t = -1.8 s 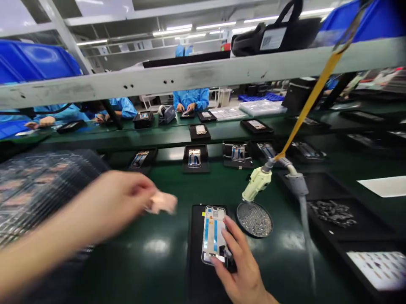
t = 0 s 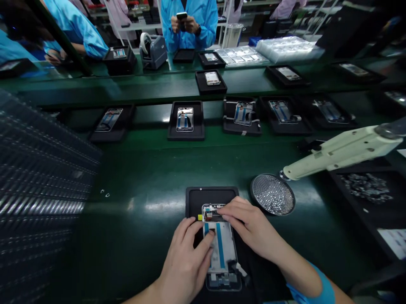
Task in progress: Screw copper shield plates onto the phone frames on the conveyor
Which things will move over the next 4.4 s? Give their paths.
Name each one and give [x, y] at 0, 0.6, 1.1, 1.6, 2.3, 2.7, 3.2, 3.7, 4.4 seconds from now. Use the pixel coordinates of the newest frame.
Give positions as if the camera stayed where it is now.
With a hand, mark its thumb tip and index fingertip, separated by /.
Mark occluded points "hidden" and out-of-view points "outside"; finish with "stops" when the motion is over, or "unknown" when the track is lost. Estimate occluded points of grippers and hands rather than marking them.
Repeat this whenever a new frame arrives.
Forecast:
pale green electric screwdriver: [336, 152] [336, 152] [336, 152] [336, 152] [317, 180] [312, 179] [315, 198] [247, 199] [246, 201]
copper shield plate: [214, 215] [213, 214] [214, 214] [226, 208] [226, 208] [226, 208] [226, 208] hidden hidden
left hand: [205, 247]/[214, 233] [209, 249]/[220, 230] [219, 255]/[223, 232] [215, 237]/[219, 216] [219, 222]/[227, 206] [219, 223]/[228, 207] [230, 236]/[237, 223] [232, 239]/[237, 224] [216, 237]/[220, 223]
right hand: [225, 213]/[213, 211] [232, 225]/[214, 212] [226, 215]/[211, 204] [281, 200]/[323, 184] [275, 175]/[285, 167] [271, 175]/[280, 167] [277, 187]/[290, 171] [225, 197]/[231, 182] [221, 197]/[227, 183]

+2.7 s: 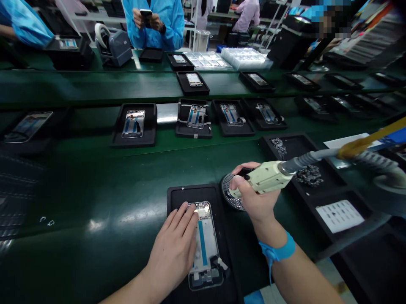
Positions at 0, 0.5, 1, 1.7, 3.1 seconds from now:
pale green electric screwdriver: [265, 178] [262, 203] [207, 210] [210, 210] [258, 188]
left hand: [192, 232]/[200, 212] [202, 245]/[209, 228] [205, 246]/[210, 229] [187, 250]/[192, 232] [134, 122]/[129, 119]
right hand: [234, 176]/[241, 169] [234, 192]/[244, 175] [189, 207]/[193, 191] [188, 207]/[193, 190] [226, 184]/[231, 174]

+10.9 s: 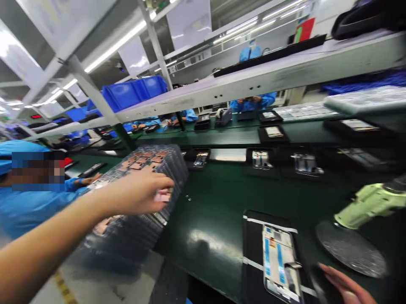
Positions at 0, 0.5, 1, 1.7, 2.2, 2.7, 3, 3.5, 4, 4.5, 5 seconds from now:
copper shield plate: [162, 195] [218, 224] [297, 265] [296, 223] [295, 221] [282, 223] [282, 221] [292, 221] [274, 229] [270, 234] [272, 235]
left hand: [162, 201]/[170, 193] [224, 199]/[224, 194] [299, 272]/[311, 243] [275, 222]/[271, 226] [290, 242]/[288, 245] [278, 237]/[278, 242] [275, 237]/[277, 239] [288, 247]/[283, 244] [272, 254]/[277, 255] [272, 260]/[278, 264] [287, 271]/[285, 250]

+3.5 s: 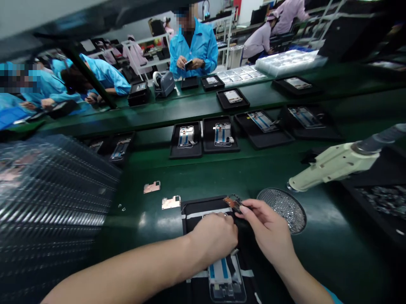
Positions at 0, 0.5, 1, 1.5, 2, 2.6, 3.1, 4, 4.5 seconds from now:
pale green electric screwdriver: [331, 166] [331, 166] [331, 166] [331, 166] [331, 166] [317, 181] [314, 194] [247, 198] [238, 198]
copper shield plate: [233, 203] [218, 217] [215, 225] [217, 223] [219, 223] [229, 213] [229, 213] hidden hidden
left hand: [230, 234]/[227, 230] [216, 255]/[221, 251] [215, 267]/[222, 265] [231, 268]/[228, 241] [229, 268]/[227, 241] [222, 231]/[228, 215] [221, 232]/[228, 215] [236, 248]/[241, 229] [235, 248]/[241, 231]
right hand: [240, 206]/[239, 205] [225, 216]/[219, 218] [222, 220]/[214, 223] [232, 230]/[213, 216] [227, 237]/[208, 223] [274, 177]/[281, 166] [280, 185]/[290, 177] [223, 195]/[230, 184] [216, 197]/[220, 185]

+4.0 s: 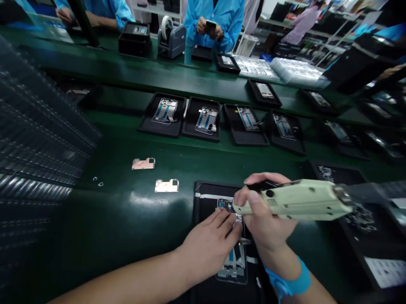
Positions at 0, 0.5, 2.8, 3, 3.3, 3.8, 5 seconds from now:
pale green electric screwdriver: [295, 201] [279, 199] hidden [310, 210] [306, 196] [312, 185] [312, 185]
black tray with phone frame: hidden hidden [144, 103] [137, 99] [173, 156] [216, 239] [216, 239]
copper shield plate: [167, 186] [167, 186] [167, 186] [167, 186] hidden hidden [218, 194]
left hand: [235, 242]/[241, 224] [234, 243]/[241, 226] [147, 132]/[146, 130] [140, 127]/[144, 127] [186, 229]/[191, 229] [177, 212]/[185, 196] [211, 194]/[209, 197]
right hand: [252, 191]/[266, 180] [238, 191]/[249, 178] unknown

